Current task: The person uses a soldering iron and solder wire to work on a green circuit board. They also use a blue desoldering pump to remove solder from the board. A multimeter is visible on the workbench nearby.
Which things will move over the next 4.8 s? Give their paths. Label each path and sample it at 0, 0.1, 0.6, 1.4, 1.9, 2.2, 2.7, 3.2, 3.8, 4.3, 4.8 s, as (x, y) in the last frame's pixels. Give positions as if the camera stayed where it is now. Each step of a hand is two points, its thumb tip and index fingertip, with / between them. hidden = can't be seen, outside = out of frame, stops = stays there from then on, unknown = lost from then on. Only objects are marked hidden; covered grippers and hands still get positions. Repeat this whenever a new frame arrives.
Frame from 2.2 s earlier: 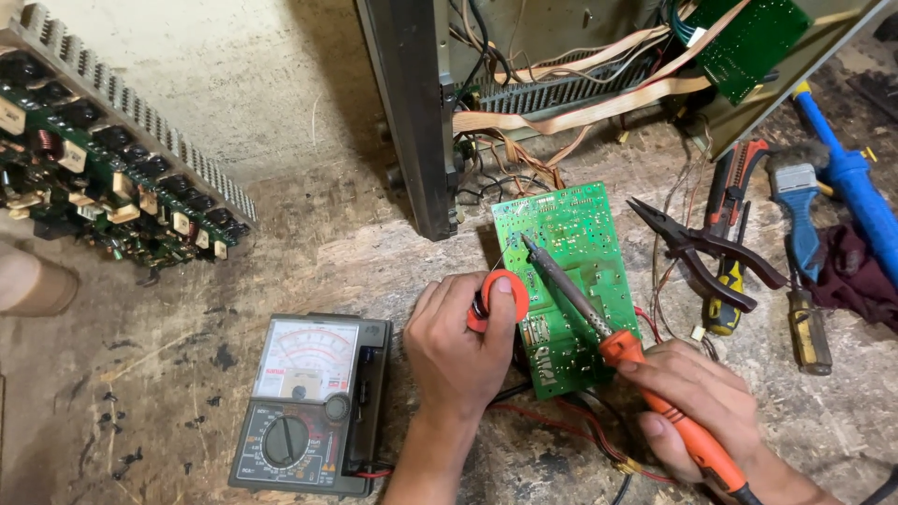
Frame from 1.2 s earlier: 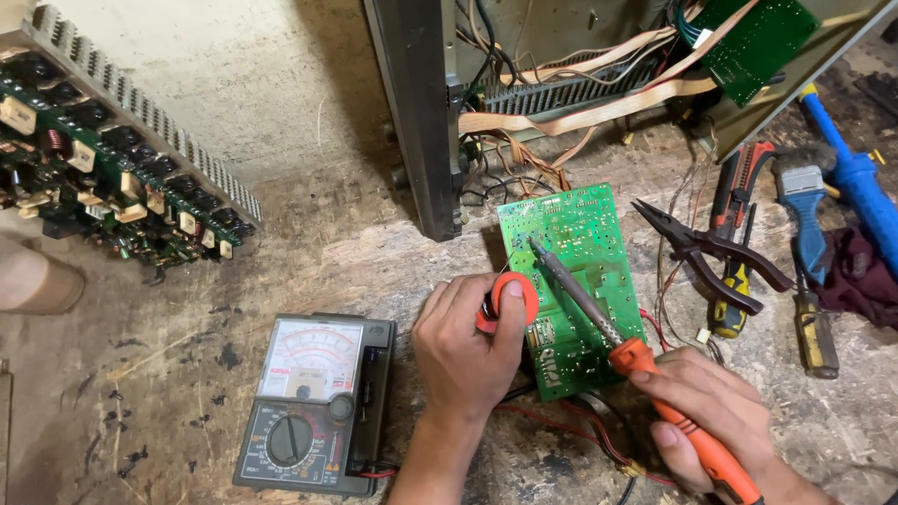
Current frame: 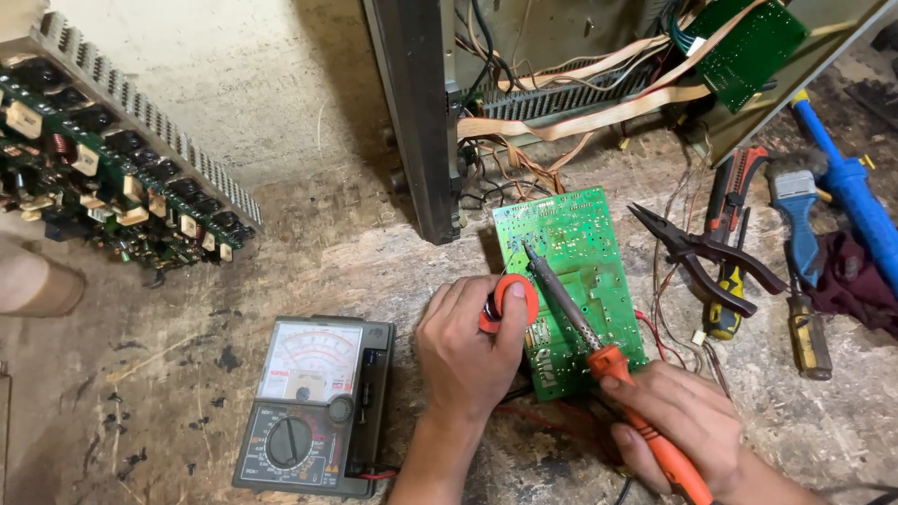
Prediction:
orange-handled soldering iron: (617, 376) (614, 377) (613, 380) (617, 378) (611, 371) (611, 370) (613, 372) (616, 375) (613, 372) (623, 377) outside
orange solder wire spool: (509, 303) (509, 303) (512, 304) (512, 302) (517, 301) (519, 300) (518, 299) (465, 293) (465, 295) (466, 296) (448, 294)
left hand: (513, 288)/(509, 290) (512, 288)/(508, 289) (515, 289)/(511, 288) (513, 288)/(510, 286) (510, 288)/(509, 288) (510, 284)/(511, 287) (500, 284)/(507, 284) (443, 276)/(451, 280) (479, 276)/(478, 271) (479, 278)/(475, 273) (478, 281)/(448, 260)
right hand: (616, 425)/(612, 384) (614, 424)/(607, 384) (613, 429)/(606, 390) (622, 426)/(615, 385) (611, 414)/(604, 380) (613, 414)/(605, 378) (613, 415)/(607, 381) (621, 423)/(614, 385) (617, 422)/(611, 384) (628, 426)/(620, 387) outside

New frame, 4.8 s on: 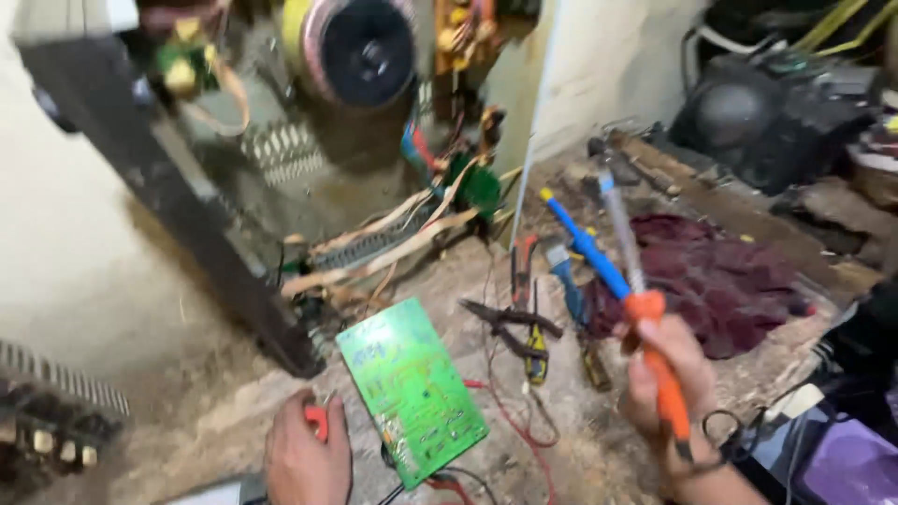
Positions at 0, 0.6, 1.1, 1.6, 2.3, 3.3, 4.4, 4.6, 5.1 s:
orange-handled soldering iron: (647, 317) (689, 240) (777, 493) outside (503, 438) (441, 449) (431, 458) stops
blue desoldering pump: (588, 248) (635, 225) outside outside (249, 439) (196, 334) (208, 337) stops
left hand: (336, 401)/(308, 392) (511, 440)/(501, 411) outside outside outside/(266, 470) (156, 367)/(180, 317) (170, 371)/(194, 318) stops
right hand: (640, 363)/(642, 328) (655, 280)/(675, 245) outside outside (537, 498)/(508, 432) (458, 501)/(446, 455) outside/(427, 464) outside/(431, 464) outside/(437, 463)

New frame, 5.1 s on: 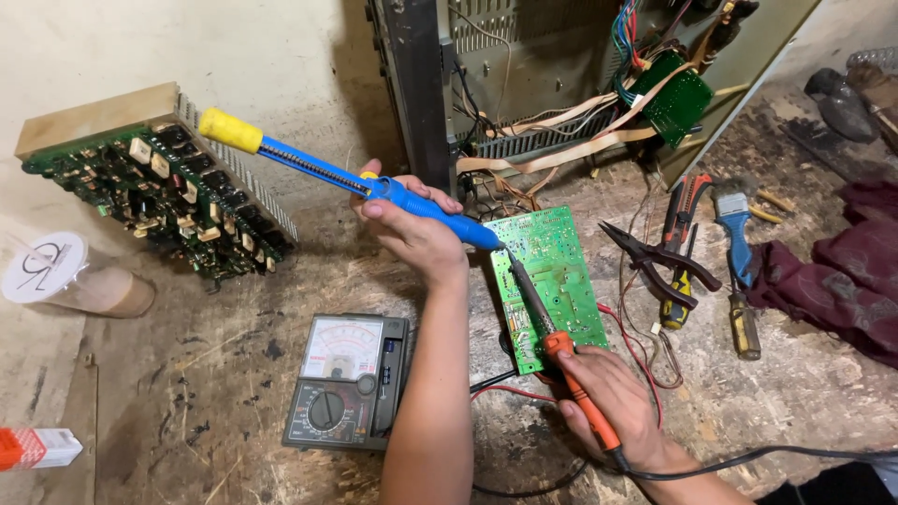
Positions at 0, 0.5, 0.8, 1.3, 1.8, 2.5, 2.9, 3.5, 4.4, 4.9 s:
orange-handled soldering iron: (563, 353) (561, 350) (560, 350) (565, 348) (722, 350) outside outside outside (581, 326) (571, 327)
orange solder wire spool: (447, 301) (447, 301) (447, 301) (447, 301) (447, 301) (447, 301) (447, 301) (455, 287) (452, 274) (469, 271)
blue desoldering pump: (377, 189) (379, 189) (385, 189) (373, 195) (278, 243) outside (875, 203) (742, 245) stops
left hand: (364, 209)/(381, 166) (364, 209)/(382, 170) (374, 208)/(387, 170) (366, 208)/(387, 184) (283, 277)/(343, 188) (728, 347)/(702, 306) (592, 321)/(567, 294) (489, 294)/(466, 281) (471, 249)/(456, 243) (480, 249)/(470, 247)
right hand: (562, 399)/(563, 359) (560, 398)/(560, 356) (560, 395)/(560, 354) (569, 399)/(568, 357) (730, 427)/(723, 362) outside (876, 269)/outside outside (595, 363)/(586, 335) (580, 366)/(575, 342)

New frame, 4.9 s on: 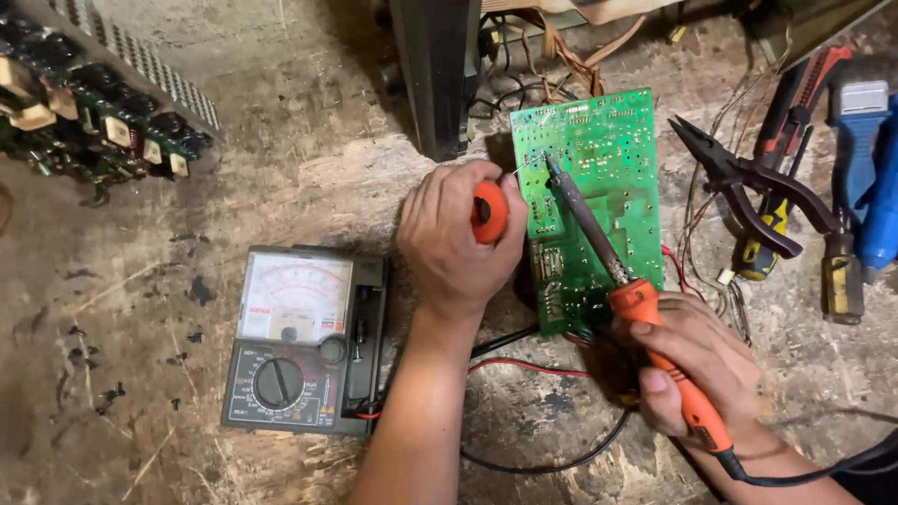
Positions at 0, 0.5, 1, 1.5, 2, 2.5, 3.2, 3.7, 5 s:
orange-handled soldering iron: (640, 311) (638, 312) (642, 314) (643, 314) (640, 315) (640, 315) (640, 316) (640, 317) (661, 316)
orange solder wire spool: (487, 212) (494, 212) (506, 218) (505, 220) (504, 220) (505, 219) (504, 217) (509, 214) (490, 209)
left hand: (508, 177)/(494, 176) (505, 178)/(498, 176) (519, 184)/(506, 182) (514, 182)/(505, 185) (510, 184)/(502, 186) (514, 181)/(506, 183) (515, 184)/(506, 185) (519, 179)/(511, 178) (516, 190)/(479, 164)
right hand: (653, 376)/(642, 332) (651, 374)/(639, 330) (656, 379)/(640, 335) (656, 381)/(639, 337) (652, 383)/(633, 338) (653, 381)/(634, 337) (657, 386)/(638, 339) (656, 384)/(638, 340) (680, 384)/(659, 335)

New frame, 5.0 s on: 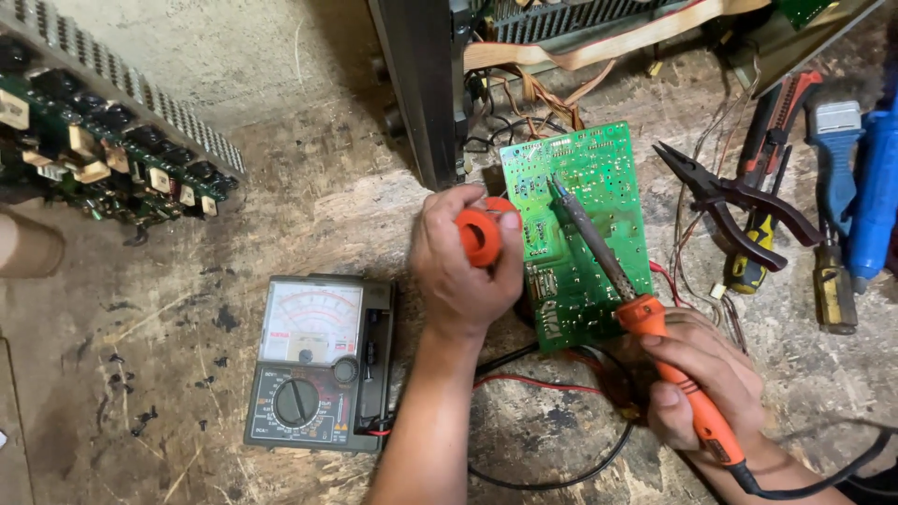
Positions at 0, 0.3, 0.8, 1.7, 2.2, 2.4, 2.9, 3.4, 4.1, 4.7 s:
orange solder wire spool: (483, 233) (505, 223) (496, 203) (498, 209) (499, 209) (500, 209) (498, 207) (499, 195) (513, 192) (513, 189)
left hand: (505, 216)/(472, 194) (527, 210)/(491, 192) (541, 210)/(483, 174) (539, 209)/(494, 187) (542, 209)/(494, 185) (543, 209)/(494, 183) (541, 208)/(492, 184) (540, 195)/(493, 168) (550, 193)/(509, 166) (549, 192)/(509, 167)
right hand: (667, 388)/(648, 344) (674, 385)/(655, 341) (679, 389)/(660, 346) (680, 400)/(659, 360) (678, 397)/(657, 362) (677, 397)/(657, 358) (679, 399)/(655, 360) (682, 394)/(661, 352) (676, 384)/(655, 345) (682, 377)/(656, 342)

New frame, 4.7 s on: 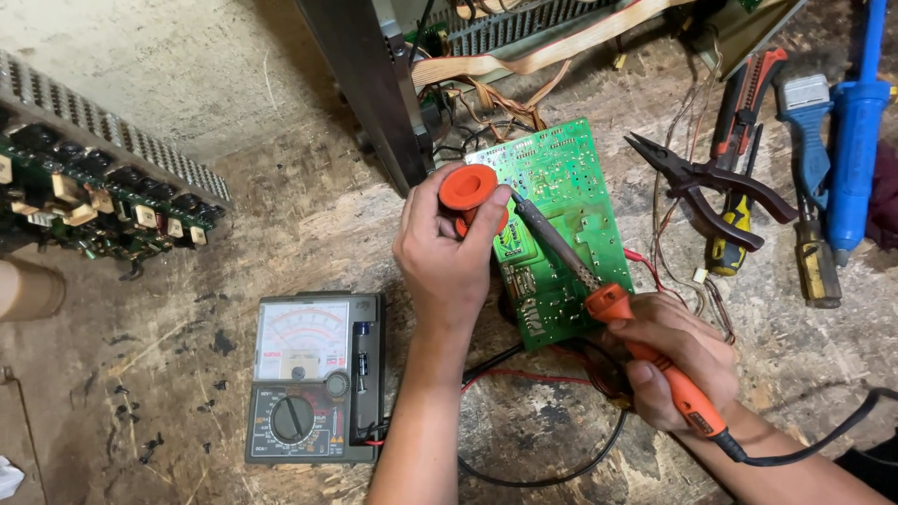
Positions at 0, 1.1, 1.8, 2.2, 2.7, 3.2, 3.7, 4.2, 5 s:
orange-handled soldering iron: (615, 313) (636, 286) (623, 300) (611, 297) (618, 302) (612, 297) (741, 291) outside (710, 269)
orange solder wire spool: (470, 195) (444, 197) (388, 212) (383, 205) (395, 208) (394, 205) (394, 212) (391, 220) (660, 330)
left hand: (503, 195)/(466, 174) (471, 192)/(428, 171) (381, 207)/(369, 192) (384, 196)/(365, 190) (393, 198)/(374, 190) (392, 198)/(374, 188) (393, 203)/(376, 192) (409, 215)/(364, 203) (694, 339)/(640, 293)
right hand: (641, 364)/(620, 331) (687, 330)/(653, 295) (650, 341)/(633, 307) (631, 330)/(620, 305) (640, 335)/(627, 311) (632, 334)/(620, 309) (841, 391)/(753, 294) outside (707, 316)/(721, 288)

